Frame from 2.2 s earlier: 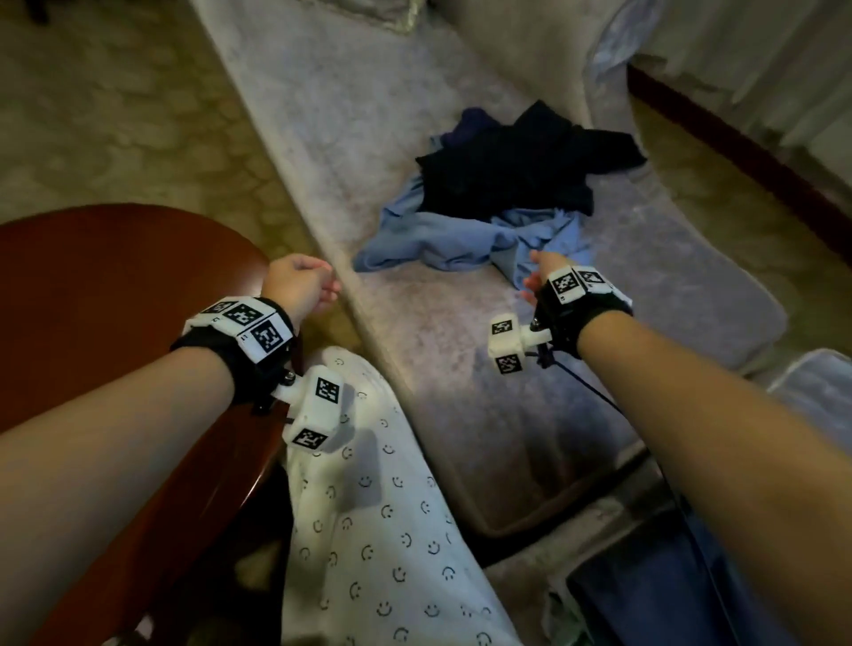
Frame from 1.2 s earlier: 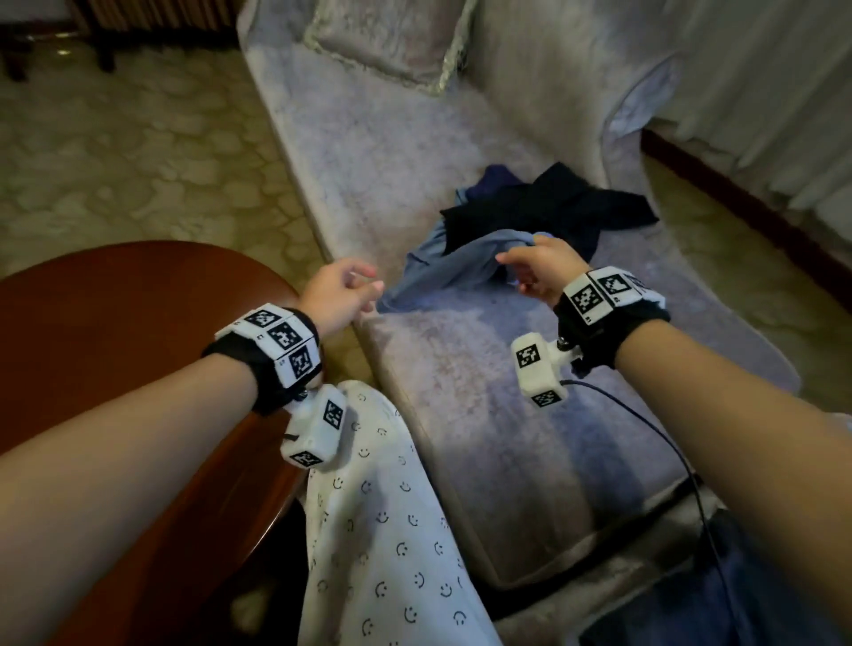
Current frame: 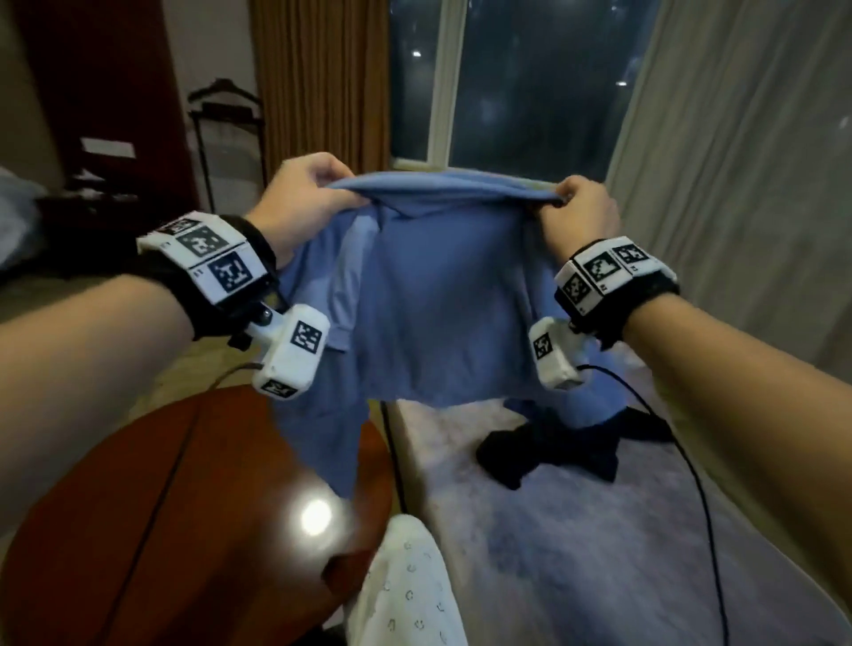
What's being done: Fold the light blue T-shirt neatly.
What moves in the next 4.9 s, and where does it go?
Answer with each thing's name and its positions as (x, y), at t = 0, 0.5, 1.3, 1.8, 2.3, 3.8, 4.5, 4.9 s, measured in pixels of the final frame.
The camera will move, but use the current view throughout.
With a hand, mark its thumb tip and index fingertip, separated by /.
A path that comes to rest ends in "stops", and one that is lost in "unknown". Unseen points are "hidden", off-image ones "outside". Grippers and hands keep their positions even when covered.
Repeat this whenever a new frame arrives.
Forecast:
light blue T-shirt: (433, 293) (198, 383) (206, 381) (236, 481) (250, 475) (259, 503) (269, 490) (252, 502)
left hand: (370, 204)/(360, 191) (117, 328)/(99, 315) (119, 408)/(110, 395) (176, 537)/(182, 507) (194, 497)/(171, 504) (207, 515)/(203, 468) (236, 512)/(214, 485) (145, 532)/(157, 467)
right hand: (546, 199)/(544, 193) (325, 243)/(326, 234) (324, 349)/(313, 334) (287, 454)/(287, 453) (246, 534)/(243, 527) (248, 477)/(262, 434) (265, 464)/(285, 422) (247, 479)/(268, 429)

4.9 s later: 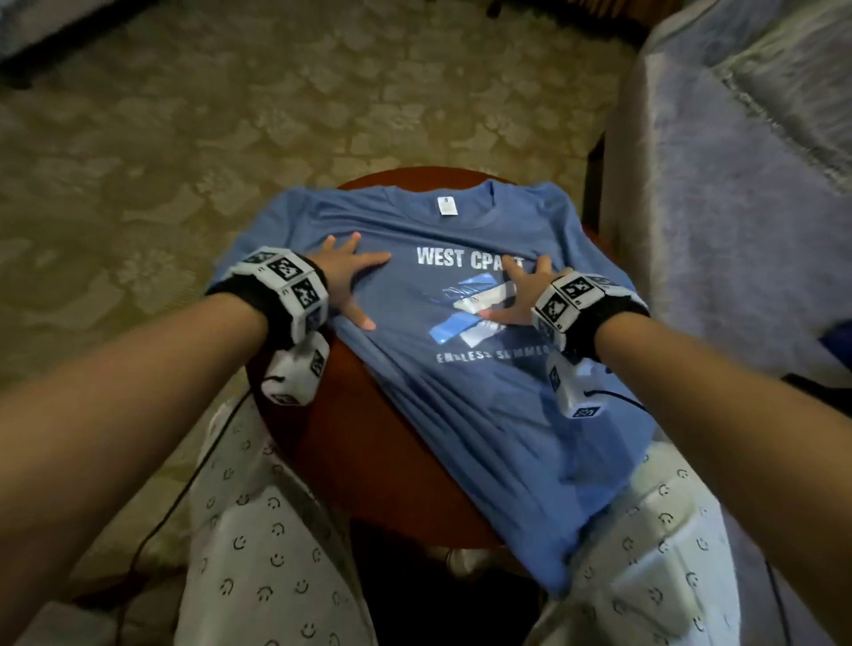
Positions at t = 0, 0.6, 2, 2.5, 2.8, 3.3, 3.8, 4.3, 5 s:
light blue T-shirt: (473, 340) (473, 361) (441, 362) (456, 358) (450, 355) (455, 356) (459, 362) stops
left hand: (369, 328)/(383, 253) (437, 334)/(429, 276) (290, 437)/(355, 316) (411, 337)/(404, 271) (397, 345)/(389, 254) (411, 358)/(402, 261) (480, 301)/(442, 247) (525, 322)/(494, 262) (528, 324)/(496, 264)
right hand: (477, 313)/(508, 254) (512, 324)/(546, 263) (523, 417)/(502, 314) (502, 320)/(520, 269) (499, 335)/(522, 267) (586, 276)/(623, 288) (601, 263)/(615, 264) (562, 275)/(568, 254) (708, 266)/(691, 276)

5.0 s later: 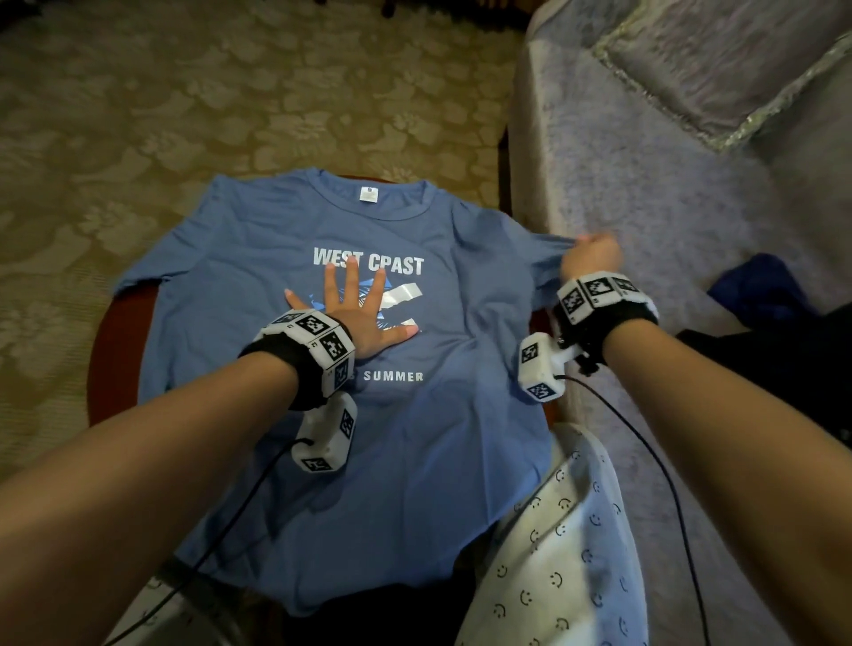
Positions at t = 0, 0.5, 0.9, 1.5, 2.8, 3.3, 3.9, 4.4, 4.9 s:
light blue T-shirt: (362, 380) (362, 381) (362, 379) (371, 383) (335, 400) (330, 386) (332, 402) (331, 394) (336, 379)
left hand: (420, 327)/(384, 270) (420, 326)/(384, 271) (421, 327)/(384, 270) (436, 331)/(397, 273) (161, 236)/(172, 247) (136, 256)/(109, 209) (138, 226)/(147, 239) (142, 237)/(151, 246) (189, 219)/(170, 198)
right hand: (586, 241)/(575, 254) (537, 281)/(547, 284) (584, 270)/(586, 296) (549, 283)/(552, 289) (231, 235)/(248, 226) (258, 294)/(278, 293) (210, 277)/(211, 264) (210, 318)/(207, 301) (344, 185)/(360, 159)

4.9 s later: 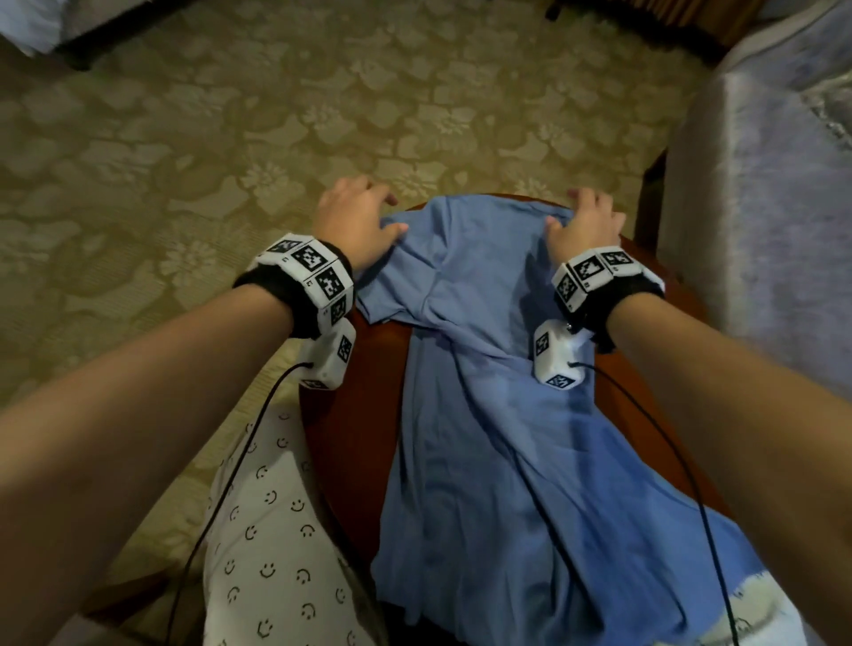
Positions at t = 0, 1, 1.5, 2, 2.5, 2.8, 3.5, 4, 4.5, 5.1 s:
light blue T-shirt: (493, 406) (503, 400) (512, 411) (525, 415) (550, 399) (553, 407) (564, 458) (555, 452) (539, 430) (556, 459)
left hand: (404, 221)/(387, 196) (418, 214)/(412, 189) (476, 319)/(470, 301) (482, 411)/(501, 326) (525, 356)/(526, 278) (529, 355)/(538, 277) (482, 415)/(485, 388) (457, 432)/(454, 417) (494, 478)/(503, 403) (546, 492)/(549, 429)
right hand: (552, 215)/(572, 190) (563, 212)/(586, 182) (541, 358)/(547, 308) (560, 430)/(548, 338) (589, 366)/(577, 286) (629, 385)/(647, 338) (582, 494)/(585, 500) (455, 587)/(489, 609) (565, 479)/(574, 407) outside

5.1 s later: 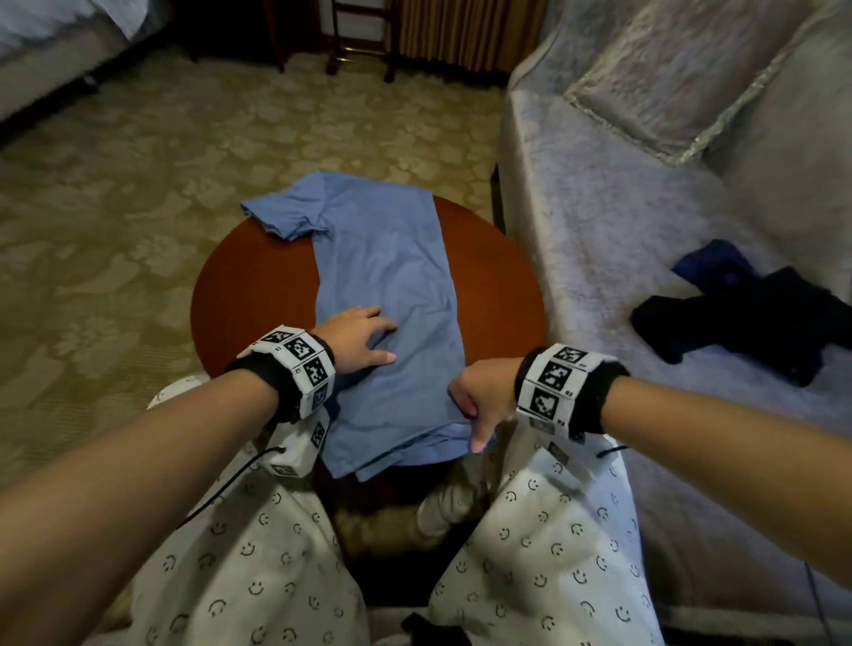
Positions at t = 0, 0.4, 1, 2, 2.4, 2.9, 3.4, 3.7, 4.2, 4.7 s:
light blue T-shirt: (389, 320) (396, 319) (400, 319) (408, 351) (401, 344) (402, 346) (406, 349) stops
left hand: (396, 353)/(395, 318) (395, 339)/(385, 308) (409, 381)/(400, 315) (370, 334)/(364, 311) (298, 290)/(256, 268) (317, 274)/(302, 284) (314, 259)/(287, 238) (372, 253)/(349, 246) (350, 253)/(313, 232) (339, 233)/(330, 229)
right hand: (471, 445)/(477, 415) (483, 400)/(519, 403) (477, 407)/(514, 406) (421, 330)/(424, 305) (385, 316)/(391, 275) (362, 336)/(361, 281) (376, 328)/(366, 284) (411, 281)/(410, 267) (443, 260)/(467, 250) (444, 221)/(447, 231)

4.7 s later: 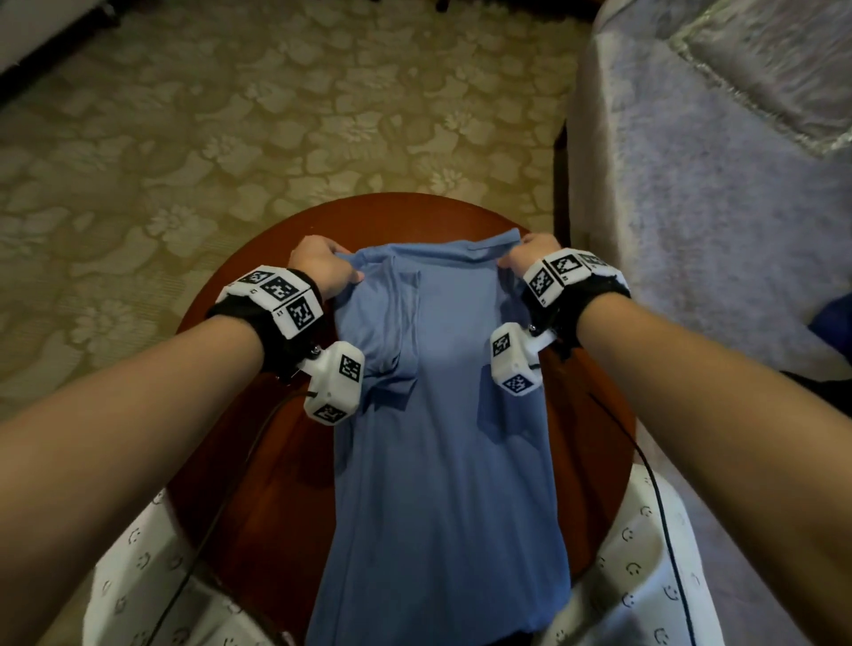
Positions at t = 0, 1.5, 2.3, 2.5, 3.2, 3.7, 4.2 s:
light blue T-shirt: (446, 426) (434, 482) (435, 470) (433, 434) (427, 392) stops
left hand: (361, 270)/(350, 261) (405, 411)/(418, 369) (362, 367)/(350, 348) (368, 287)/(358, 275) (340, 311)/(349, 277) (378, 318)/(370, 307) (415, 334)/(391, 275)
right hand: (503, 256)/(505, 265) (487, 432)/(481, 435) (486, 330)/(476, 320) (488, 268)/(482, 248) (501, 296)/(501, 272) (465, 335)/(498, 337) (434, 348)/(443, 290)

